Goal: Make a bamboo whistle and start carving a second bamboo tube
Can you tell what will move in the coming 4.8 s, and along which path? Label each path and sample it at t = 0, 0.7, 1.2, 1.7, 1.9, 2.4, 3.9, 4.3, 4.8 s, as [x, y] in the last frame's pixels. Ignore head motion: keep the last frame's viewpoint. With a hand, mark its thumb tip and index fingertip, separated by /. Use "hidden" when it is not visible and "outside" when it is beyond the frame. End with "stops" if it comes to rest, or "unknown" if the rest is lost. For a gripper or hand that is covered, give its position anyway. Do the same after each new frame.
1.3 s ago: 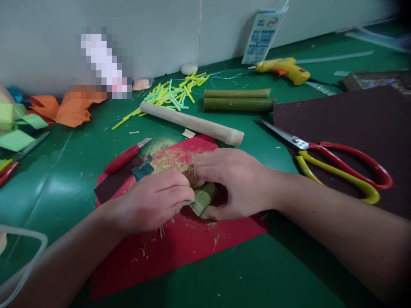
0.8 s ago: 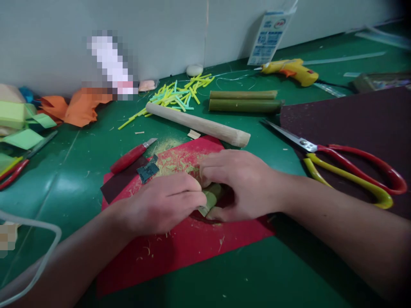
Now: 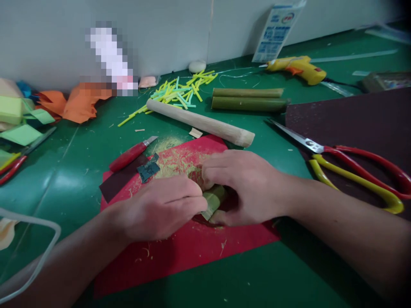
short green bamboo tube with carved end: [216, 197] [211, 196] [215, 194] [216, 197] [212, 197] [213, 196] [213, 196] [207, 192] [210, 191]
left hand: [193, 201]/[196, 208] [195, 201]/[200, 207] [195, 204]/[199, 212] [195, 201]/[198, 209] [194, 201]/[199, 206] [195, 201]/[199, 207] [195, 201]/[199, 207] [192, 195]/[196, 197] [192, 194]/[197, 198]
right hand: [210, 212]/[209, 194] [209, 214]/[206, 195] [208, 212]/[209, 194] [209, 213]/[210, 194] [208, 212]/[208, 194] [209, 214]/[209, 194] [207, 215]/[208, 194] [204, 209]/[198, 187] [205, 202]/[201, 188]

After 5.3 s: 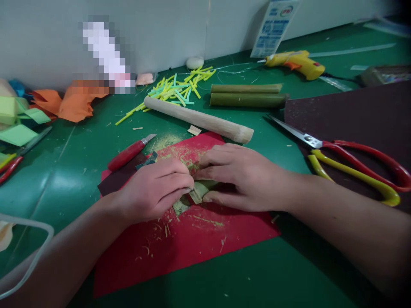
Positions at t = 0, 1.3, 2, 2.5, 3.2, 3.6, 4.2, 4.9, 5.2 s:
short green bamboo tube with carved end: [205, 186] [210, 184] [209, 178] stops
left hand: [189, 188]/[194, 190] [188, 191]/[196, 192] [188, 186]/[192, 186] [189, 182]/[192, 183] [181, 180]/[192, 184] [184, 186]/[193, 185] [191, 196]/[194, 187] [181, 184]/[191, 181] [182, 184]/[194, 185]
right hand: [205, 198]/[196, 183] [207, 198]/[200, 181] [203, 192]/[199, 173] [207, 191]/[207, 179] [207, 192]/[202, 177] stops

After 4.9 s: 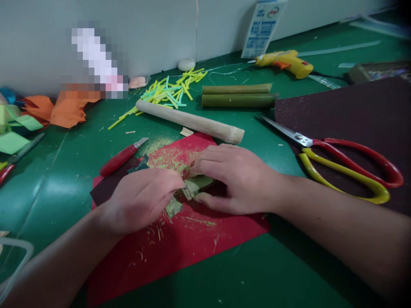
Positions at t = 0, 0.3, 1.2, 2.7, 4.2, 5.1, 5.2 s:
small folded dark sandpaper piece: [179, 192] [179, 193] [180, 195] [179, 185] [178, 183] [176, 181] [179, 185]
left hand: [172, 188]/[182, 185] [174, 188]/[185, 188] [178, 197]/[185, 191] [176, 187]/[183, 182] [179, 187]/[184, 176] [175, 184]/[177, 178] [180, 186]/[181, 183]

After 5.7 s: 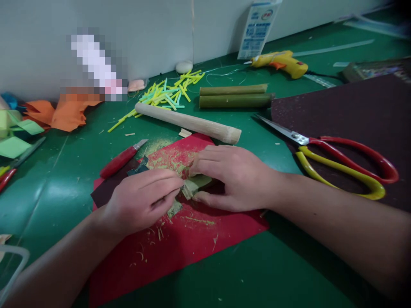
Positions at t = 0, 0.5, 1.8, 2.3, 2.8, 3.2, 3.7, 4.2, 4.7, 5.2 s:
small folded dark sandpaper piece: [177, 191] [184, 196] [186, 194] [187, 194] [187, 195] [187, 195] [187, 196] [187, 196] [185, 194] [183, 190]
left hand: [175, 188]/[184, 185] [179, 198]/[186, 192] [180, 199]/[189, 199] [178, 199]/[188, 198] [180, 203]/[190, 201] [180, 201]/[189, 198] [179, 203]/[190, 199] [180, 199]/[190, 196] [178, 200]/[184, 200] [178, 190]/[186, 189]
right hand: [196, 194]/[195, 180] [196, 195]/[194, 181] [203, 199]/[200, 188] [203, 199]/[204, 186] [202, 199]/[204, 186] [201, 200]/[204, 187] [201, 199]/[203, 186] [201, 199]/[204, 186] [200, 198]/[200, 185] [201, 193]/[200, 181]

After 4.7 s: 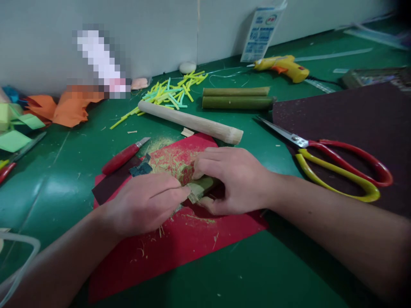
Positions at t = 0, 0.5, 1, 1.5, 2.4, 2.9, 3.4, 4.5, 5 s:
left hand: [181, 197]/[186, 197] [181, 187]/[188, 187] [181, 192]/[189, 186] [178, 192]/[187, 190] [180, 187]/[188, 187] [182, 190]/[190, 190] [180, 187]/[188, 185] [182, 192]/[192, 190] [183, 191]/[192, 191]

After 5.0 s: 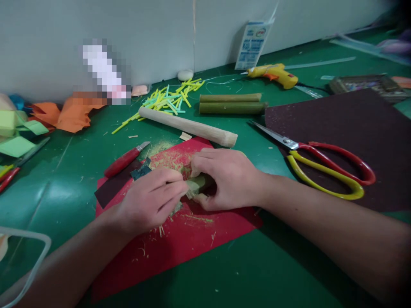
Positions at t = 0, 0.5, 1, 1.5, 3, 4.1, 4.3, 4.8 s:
small folded dark sandpaper piece: [186, 190] [188, 192] [189, 192] [189, 191] [187, 188] [182, 183] [183, 184] [186, 186]
left hand: [182, 192]/[190, 192] [181, 189]/[189, 189] [184, 196]/[192, 197] [182, 192]/[191, 191] [183, 192]/[191, 190] [177, 180]/[183, 180] [177, 180]/[185, 180] [180, 192]/[189, 190]
right hand: [199, 193]/[201, 180] [199, 194]/[201, 181] [200, 193]/[200, 181] [199, 195]/[200, 182] [199, 194]/[201, 183] [188, 194]/[192, 178] [187, 192]/[197, 178] [194, 190]/[196, 180]

